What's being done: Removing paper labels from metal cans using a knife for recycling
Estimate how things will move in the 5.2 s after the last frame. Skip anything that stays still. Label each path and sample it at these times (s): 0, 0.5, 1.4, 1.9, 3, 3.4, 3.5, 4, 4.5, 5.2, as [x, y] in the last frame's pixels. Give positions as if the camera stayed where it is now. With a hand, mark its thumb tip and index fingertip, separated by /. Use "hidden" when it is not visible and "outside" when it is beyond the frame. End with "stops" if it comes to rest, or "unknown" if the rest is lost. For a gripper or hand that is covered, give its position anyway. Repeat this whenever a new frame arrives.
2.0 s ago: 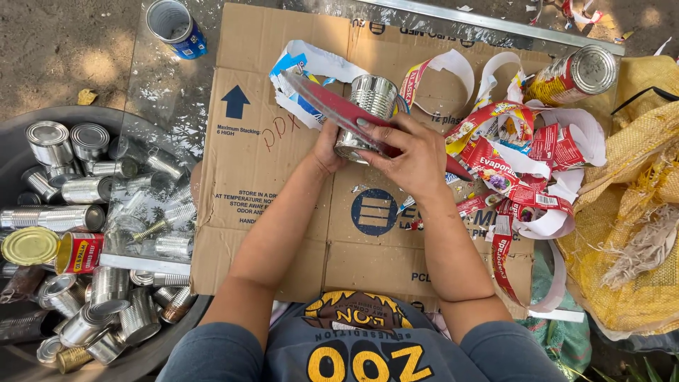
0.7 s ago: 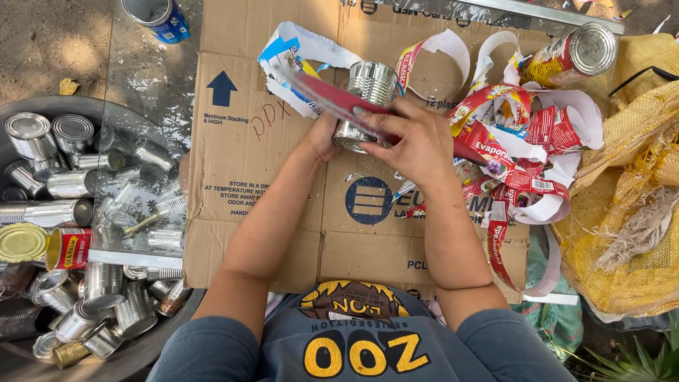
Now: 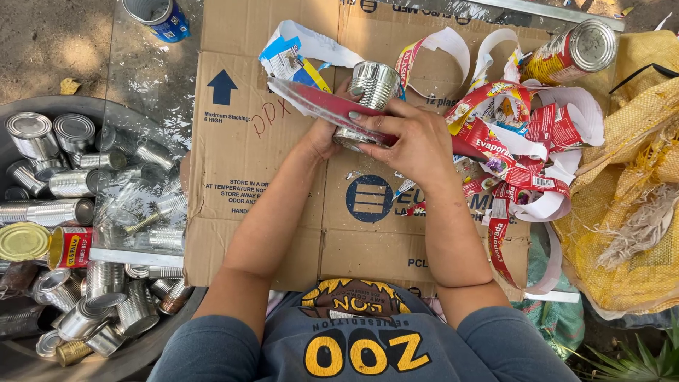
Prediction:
bare ribbed silver tin can: [366, 105] [361, 107] [357, 106] [355, 108] [348, 100] [355, 101] [358, 99] [358, 111] [358, 133] [361, 133]
large red kitchen knife: [363, 118] [362, 100] [358, 98] [356, 99] [378, 69] [387, 62] [426, 58] [403, 104] stops
left hand: [361, 92]/[355, 73] [343, 100]/[358, 98] [336, 90]/[356, 95] [336, 92]/[356, 98] [328, 79]/[350, 82] [333, 85]/[354, 87] [336, 93]/[357, 83] [345, 104]/[351, 87] [341, 126]/[361, 121] [349, 130]/[362, 109]
right hand: [359, 149]/[356, 124] [353, 149]/[357, 106] [352, 144]/[358, 107] [350, 146]/[358, 109] [394, 94]/[378, 86] [406, 92]/[391, 76] [436, 97]/[451, 42] [397, 124]/[398, 105] [377, 154]/[389, 107] [374, 152]/[390, 111]

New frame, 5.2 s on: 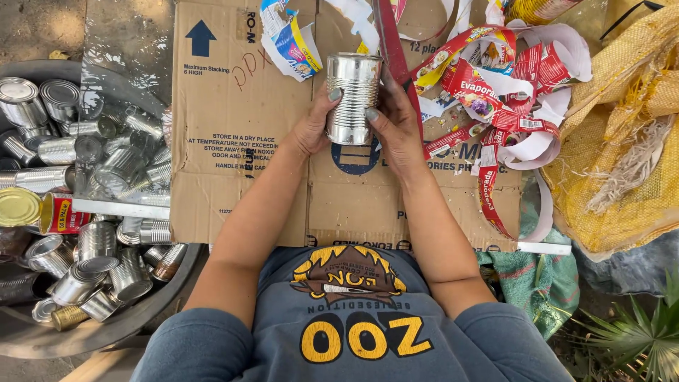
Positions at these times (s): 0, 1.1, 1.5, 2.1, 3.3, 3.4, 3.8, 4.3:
left hand: [339, 96]/[352, 74] [342, 103]/[353, 76] [346, 107]/[351, 72] stops
right hand: [366, 118]/[380, 72] [373, 128]/[383, 79] [370, 127]/[384, 74] [374, 128]/[384, 74] [380, 127]/[384, 74] [376, 127]/[386, 75] [375, 128]/[384, 77] [374, 134]/[385, 80]

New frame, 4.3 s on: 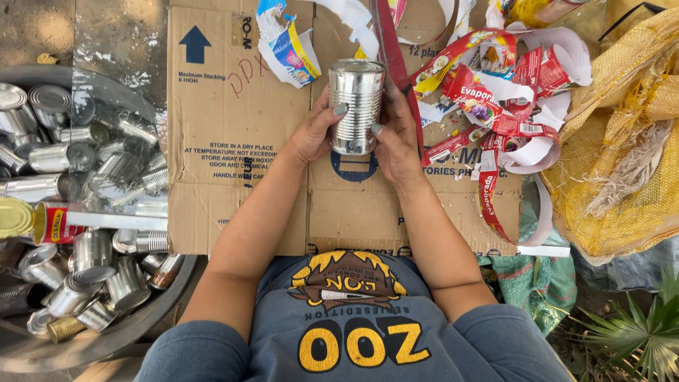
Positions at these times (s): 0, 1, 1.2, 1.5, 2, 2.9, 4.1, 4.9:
left hand: [344, 112]/[348, 76] [328, 102]/[337, 74] [326, 102]/[336, 77] [326, 100]/[338, 79] [329, 98]/[341, 76] [329, 97]/[340, 77] [342, 108]/[349, 77] [349, 121]/[352, 88]
right hand: [374, 136]/[385, 81] [370, 125]/[370, 117] [366, 126]/[366, 118] [366, 126]/[365, 118] [364, 125]/[364, 120] [371, 120]/[369, 121] [371, 121]/[382, 116] [371, 124]/[380, 119]

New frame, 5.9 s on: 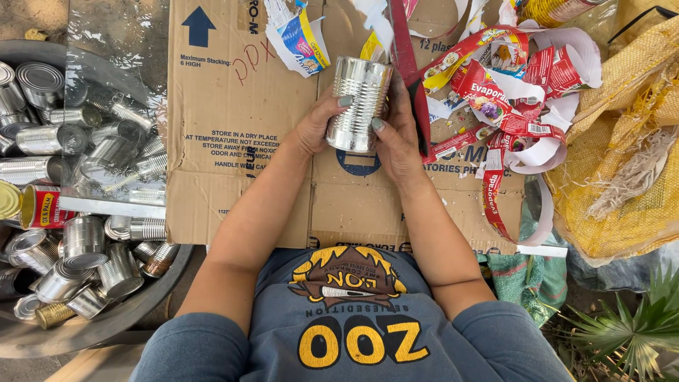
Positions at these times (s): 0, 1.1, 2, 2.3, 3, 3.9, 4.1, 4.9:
left hand: [345, 105]/[361, 79] [348, 110]/[359, 75] [353, 108]/[358, 71] [358, 113]/[349, 64] [363, 122]/[350, 65] stops
right hand: [373, 128]/[390, 72] [366, 128]/[391, 71] [378, 117]/[392, 80] [389, 114]/[398, 104] [386, 117]/[391, 113] stops

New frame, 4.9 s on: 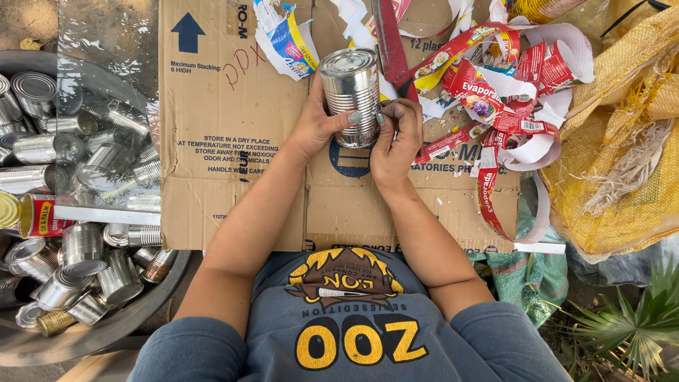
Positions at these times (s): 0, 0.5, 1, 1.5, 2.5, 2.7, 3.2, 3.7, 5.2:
bare ribbed silver tin can: [352, 98] [349, 98] [345, 89] [343, 81] [343, 86] [343, 89] [345, 87] [353, 92] [391, 97]
large red kitchen knife: [395, 65] [395, 65] [395, 65] [395, 65] [395, 65] [395, 65] [395, 65] [395, 65] [475, 54]
left hand: [358, 120]/[343, 65] [350, 108]/[341, 67] [323, 80]/[341, 67] [332, 93]/[335, 64] [344, 100]/[332, 57] [347, 105]/[336, 65] [351, 102]/[339, 62] [348, 109]/[342, 69] [382, 126]/[358, 85]
right hand: [384, 118]/[385, 111] [367, 120]/[373, 114] [363, 123]/[366, 119] [354, 133]/[376, 84] [364, 136]/[383, 93] [365, 135]/[384, 96] [362, 126]/[381, 94] [416, 99]/[399, 89] [434, 105]/[474, 93]

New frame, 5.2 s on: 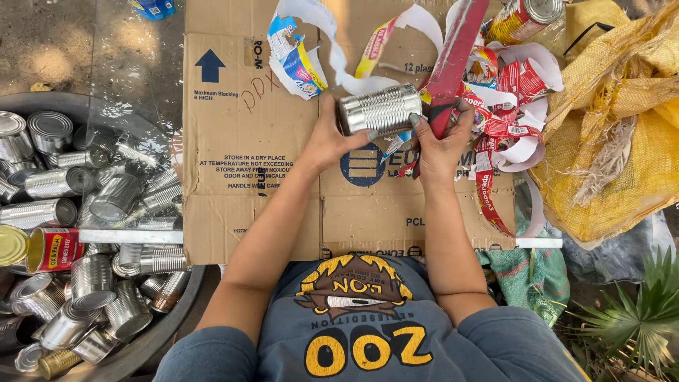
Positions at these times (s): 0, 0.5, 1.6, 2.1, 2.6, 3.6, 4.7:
bare ribbed silver tin can: [380, 111] [335, 141] [344, 166] stops
large red kitchen knife: [450, 69] [407, 100] [362, 145] [364, 140] [366, 135] [369, 126] [372, 123]
left hand: [374, 137]/[350, 103] [341, 164]/[307, 127] [355, 195]/[326, 154] stops
right hand: [419, 116]/[453, 102] [412, 154]/[417, 134] [395, 180]/[387, 160] [395, 177]/[388, 157] [393, 181]/[386, 163] [383, 156]/[389, 169] [388, 153]/[396, 163]

